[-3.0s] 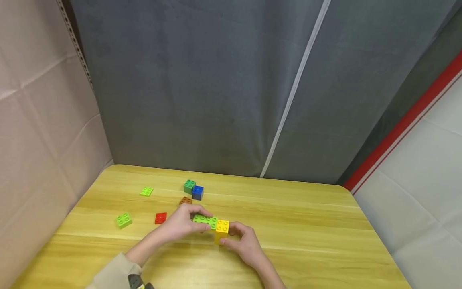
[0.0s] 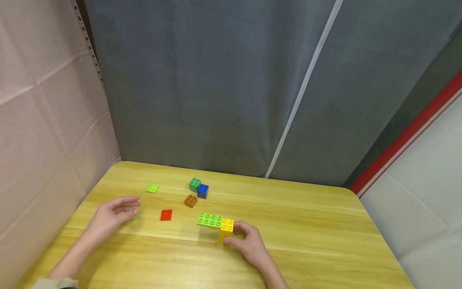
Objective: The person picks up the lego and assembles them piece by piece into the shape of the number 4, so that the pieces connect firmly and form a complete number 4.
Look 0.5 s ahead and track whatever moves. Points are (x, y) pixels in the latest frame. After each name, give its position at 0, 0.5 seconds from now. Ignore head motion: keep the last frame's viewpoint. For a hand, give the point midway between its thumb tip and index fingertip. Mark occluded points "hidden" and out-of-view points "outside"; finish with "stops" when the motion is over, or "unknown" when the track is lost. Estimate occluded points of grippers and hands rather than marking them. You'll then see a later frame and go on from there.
left hand: (136, 206) (146, 211)

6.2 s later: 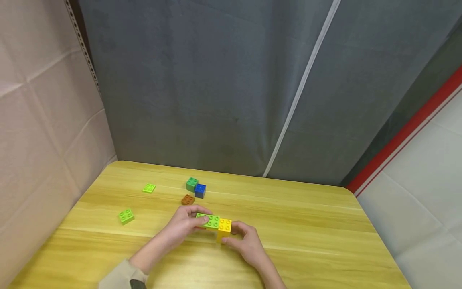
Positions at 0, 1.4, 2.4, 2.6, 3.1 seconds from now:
left hand: (210, 218) (206, 217) (205, 217) (205, 217) (197, 210)

